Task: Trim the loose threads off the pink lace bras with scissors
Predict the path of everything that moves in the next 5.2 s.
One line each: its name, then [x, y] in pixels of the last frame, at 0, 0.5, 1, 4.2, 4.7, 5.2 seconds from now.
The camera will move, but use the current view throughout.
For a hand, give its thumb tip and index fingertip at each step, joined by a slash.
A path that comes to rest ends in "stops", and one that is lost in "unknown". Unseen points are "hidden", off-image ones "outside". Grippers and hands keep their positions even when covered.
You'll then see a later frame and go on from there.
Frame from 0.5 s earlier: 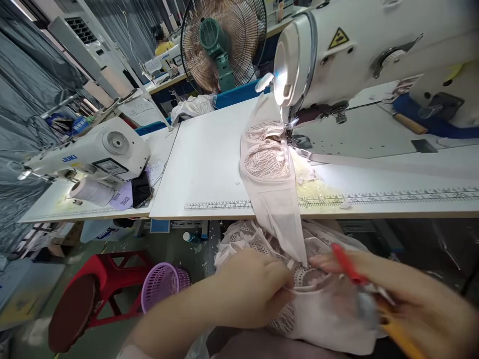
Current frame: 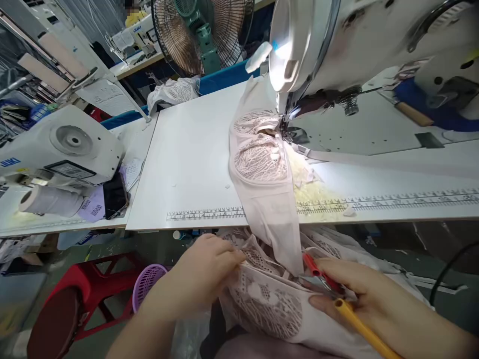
scissors with orange and red handles: [338, 302] [366, 288] [412, 264] hidden hidden [324, 266]
pale pink lace bra: [273, 304] [280, 288] [359, 325] [278, 303] [293, 305] [295, 308]
left hand: [234, 266]/[249, 264] [272, 265]/[265, 228] [330, 285]/[339, 235] [302, 261]/[290, 261] [299, 267]/[279, 261] [300, 269]/[287, 267]

